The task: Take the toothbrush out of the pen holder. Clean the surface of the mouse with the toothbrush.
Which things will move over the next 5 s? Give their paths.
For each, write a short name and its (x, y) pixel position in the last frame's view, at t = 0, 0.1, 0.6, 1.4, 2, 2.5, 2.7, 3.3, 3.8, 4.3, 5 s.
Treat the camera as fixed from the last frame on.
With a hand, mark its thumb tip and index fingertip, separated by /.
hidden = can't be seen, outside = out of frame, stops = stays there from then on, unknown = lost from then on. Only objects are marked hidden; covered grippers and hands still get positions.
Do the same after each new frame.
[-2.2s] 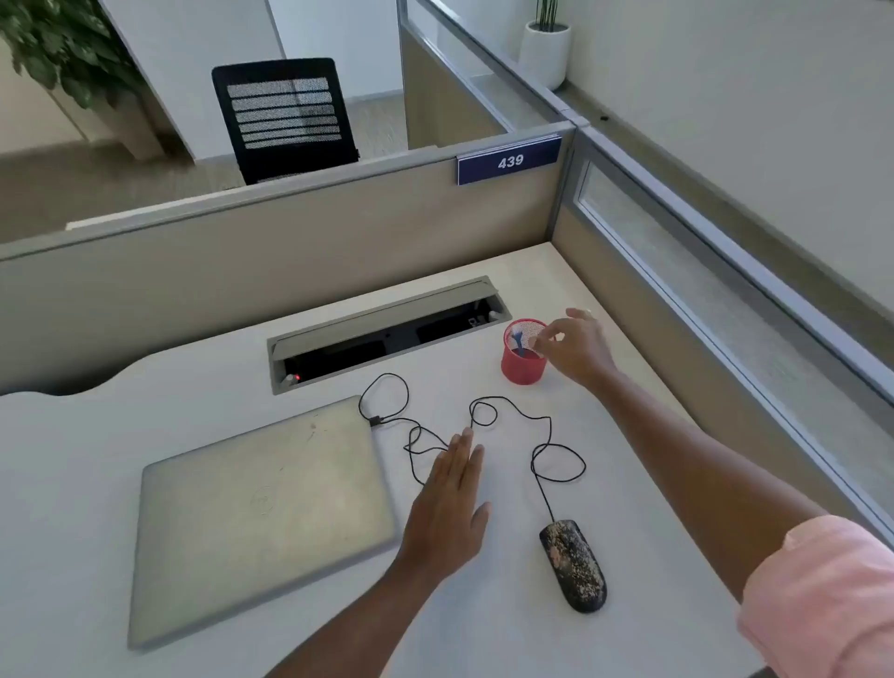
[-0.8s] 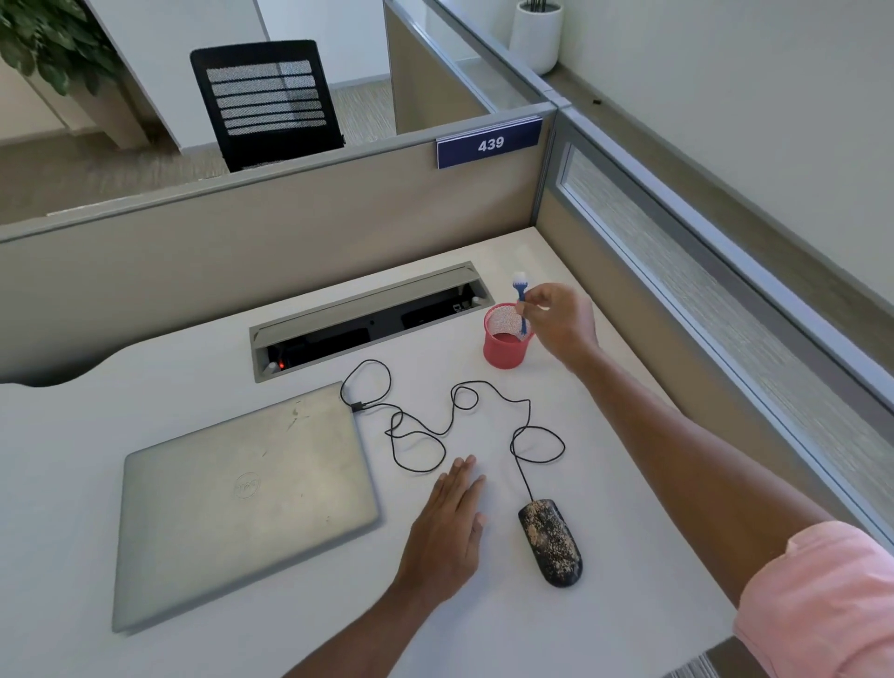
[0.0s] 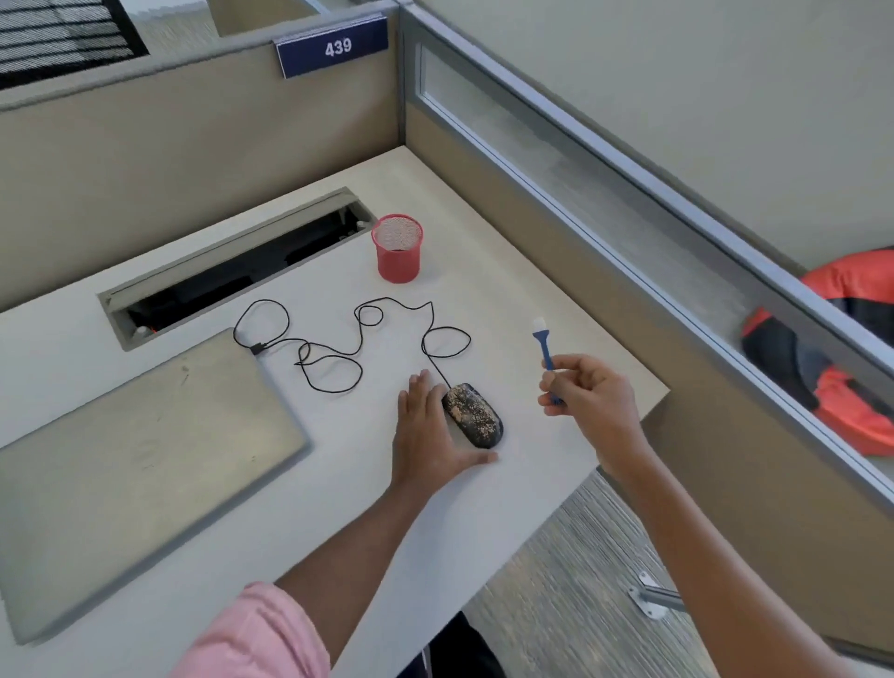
small blue toothbrush: (548, 361) (556, 375) (567, 419) (624, 496) (723, 603) (683, 596) (653, 587) (628, 582) (629, 587) (633, 595) (632, 582)
black wired computer mouse: (474, 415) (475, 414) (474, 413) (502, 487) (584, 606) (609, 640) (605, 634) (596, 632) stops
left hand: (502, 455)/(438, 389) (504, 454)/(441, 390) (498, 450)/(443, 395) (527, 533)/(475, 452) (623, 669)/(554, 562) outside/(578, 593) outside/(572, 588) outside/(561, 583) outside/(554, 587) outside/(555, 588) outside/(561, 583)
right hand: (552, 385)/(545, 371) (561, 401)/(555, 388) (568, 440)/(565, 429) (633, 512)/(632, 505) (739, 602)/(728, 591) (688, 582)/(691, 584) (655, 573)/(663, 579) (630, 566)/(638, 572) (632, 570)/(638, 576) (635, 576)/(640, 581) (636, 569)/(641, 572)

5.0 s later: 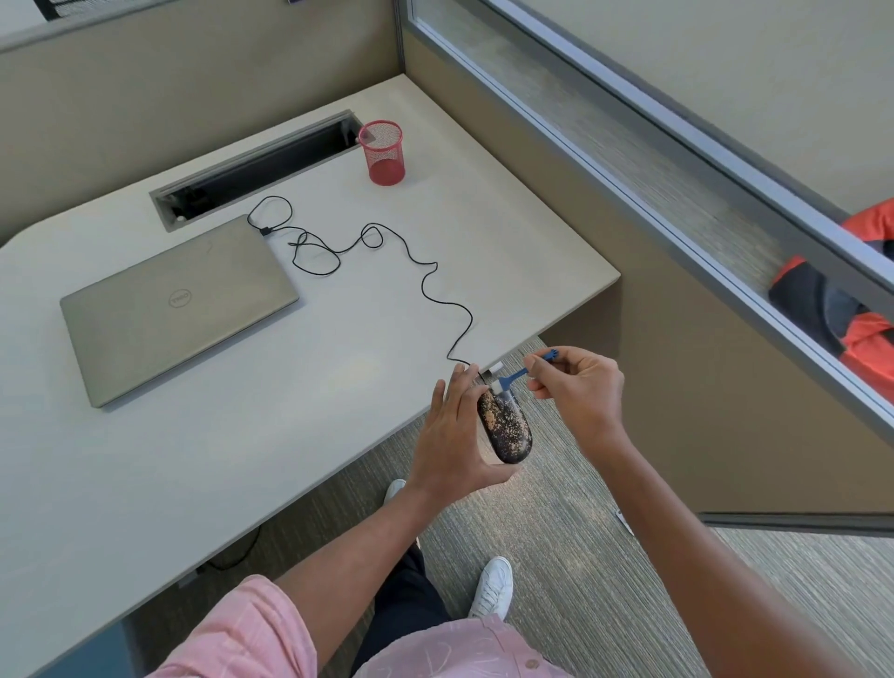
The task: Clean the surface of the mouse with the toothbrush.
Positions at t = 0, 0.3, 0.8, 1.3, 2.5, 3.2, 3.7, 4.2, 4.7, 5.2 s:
small blue toothbrush: (525, 370) (546, 368) (528, 370) (517, 412) (530, 405) (528, 414) (531, 416) (535, 425) (526, 432) (521, 434)
right hand: (530, 361)/(533, 361) (550, 359)/(551, 360) (531, 368)/(530, 367) (515, 408)/(513, 400) (535, 405)/(533, 396) (526, 406)/(525, 399) (531, 412)/(529, 402) (535, 420)/(532, 412) (528, 425)/(524, 417) (521, 426)/(518, 418)

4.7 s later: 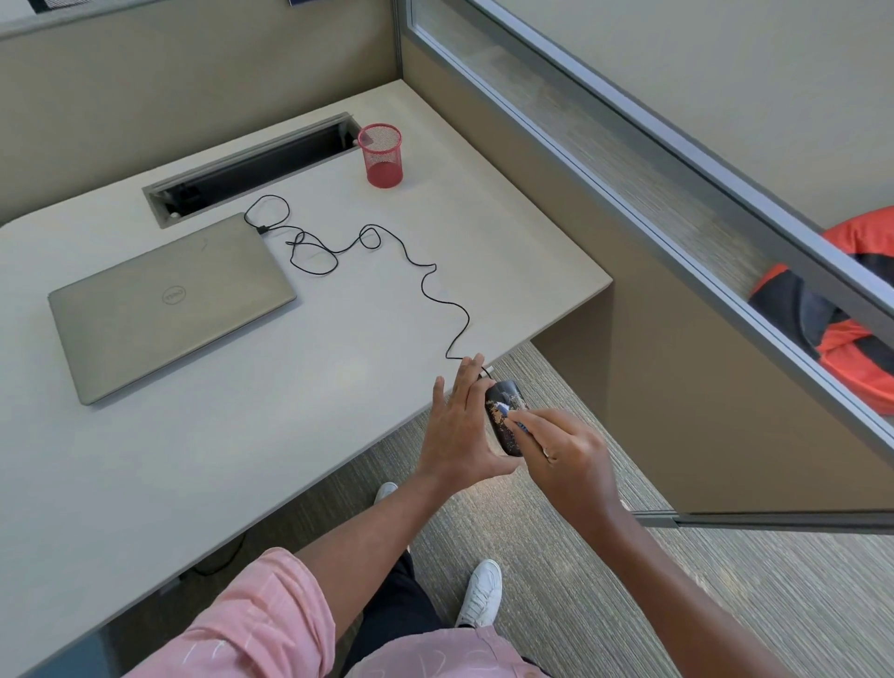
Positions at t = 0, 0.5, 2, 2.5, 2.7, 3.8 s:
small blue toothbrush: (525, 431) (520, 432) (521, 429) (544, 384) (540, 385) (535, 387)
right hand: (527, 424)/(523, 415) (520, 424)/(517, 416) (524, 423)/(521, 416) (554, 378)/(555, 378) (550, 377)/(551, 379) (544, 383)/(546, 384)

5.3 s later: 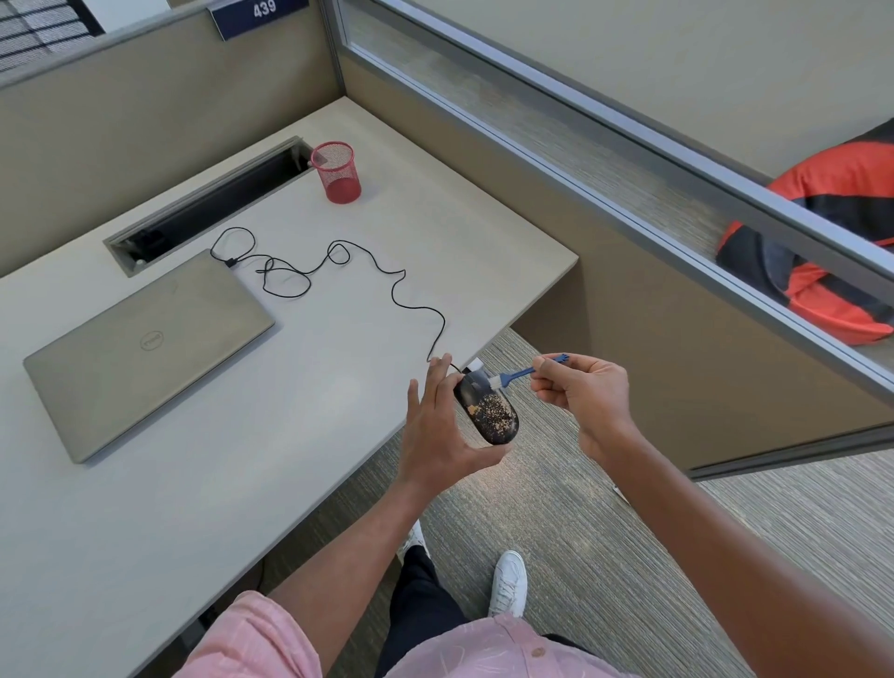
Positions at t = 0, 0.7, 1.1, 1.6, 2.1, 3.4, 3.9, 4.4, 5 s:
small blue toothbrush: (529, 370) (520, 372) (530, 369) (525, 371) (515, 392) (509, 397) (508, 404) (507, 408) (516, 415)
black wired computer mouse: (486, 407) (486, 406) (484, 404) (485, 404) (485, 399) (494, 398) (496, 396) (499, 392) (502, 392)
left hand: (510, 442)/(461, 379) (511, 440)/(459, 379) (511, 439)/(458, 378) (511, 439)/(459, 377) (510, 432)/(460, 373) (516, 434)/(466, 368) (516, 433)/(463, 364) (520, 429)/(468, 360) (523, 426)/(469, 360)
right hand: (538, 364)/(539, 369) (529, 366)/(531, 371) (535, 364)/(537, 367) (533, 364)/(535, 364) (504, 387)/(502, 384) (508, 394)/(507, 386) (505, 401)/(504, 393) (505, 399)/(503, 395) (511, 404)/(509, 400)

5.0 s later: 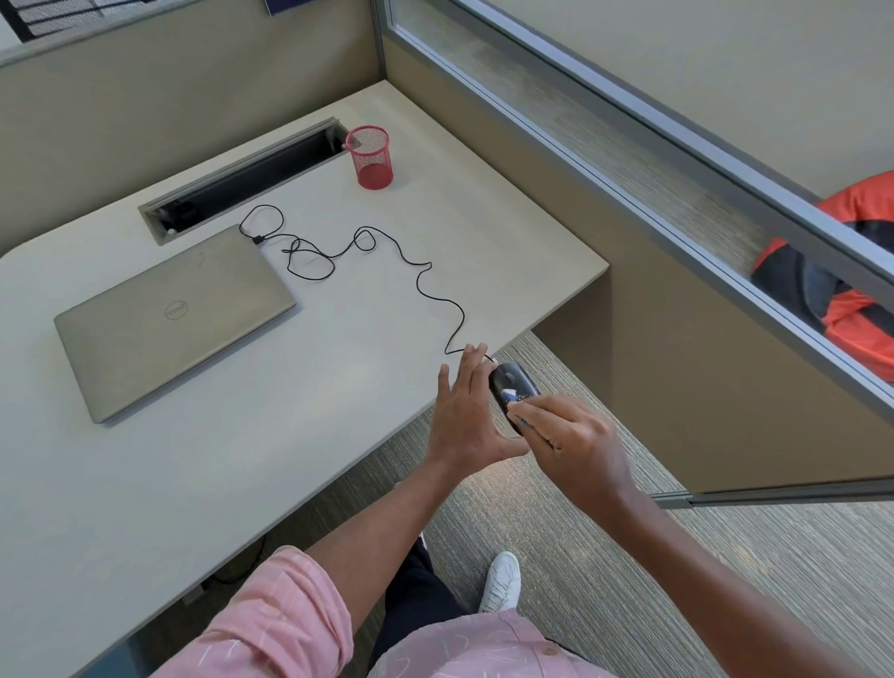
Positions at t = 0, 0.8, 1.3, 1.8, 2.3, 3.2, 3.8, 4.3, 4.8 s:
small blue toothbrush: (529, 424) (523, 424) (538, 416) (551, 411) (540, 415) (525, 428) (546, 378) (565, 377) (575, 388)
right hand: (526, 412)/(524, 407) (525, 412)/(519, 409) (537, 409)/(535, 402) (546, 402)/(545, 393) (539, 408)/(537, 399) (526, 418)/(523, 414) (554, 369)/(557, 370) (571, 370)/(571, 373) (584, 385)/(584, 389)

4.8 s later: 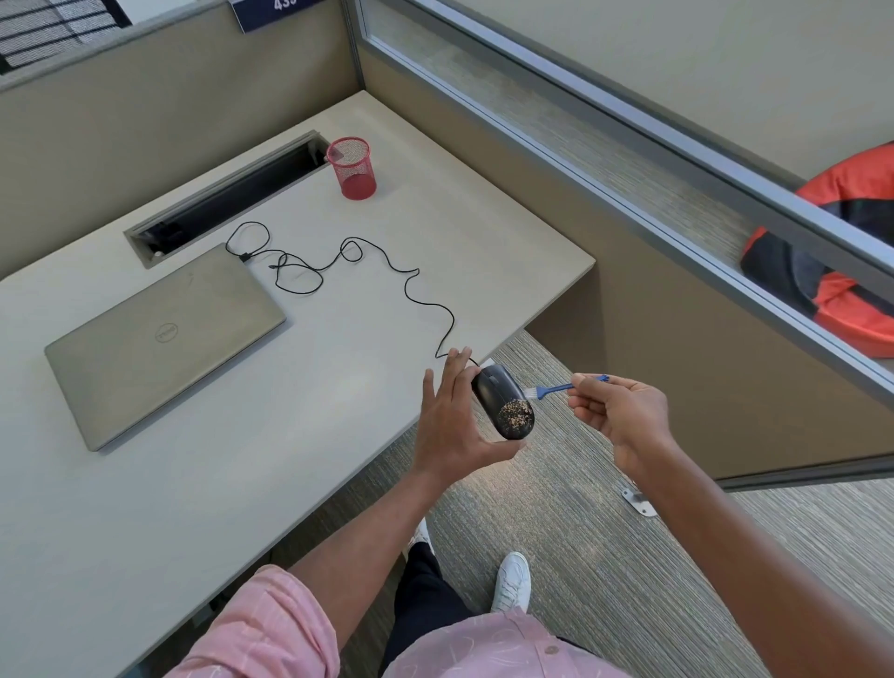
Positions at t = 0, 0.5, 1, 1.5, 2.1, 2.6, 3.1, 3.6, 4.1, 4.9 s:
small blue toothbrush: (567, 386) (550, 379) (556, 381) (561, 397) (564, 395) (551, 381) (557, 392) (550, 394) (535, 393) (528, 411)
right hand: (576, 383)/(577, 386) (559, 375)/(560, 378) (564, 377)/(565, 380) (570, 390)/(571, 394) (574, 393)/(575, 395) (559, 377)/(561, 379) (565, 384)/(567, 388) (561, 389)/(562, 393) (543, 389)/(546, 391) (535, 408)/(537, 406)

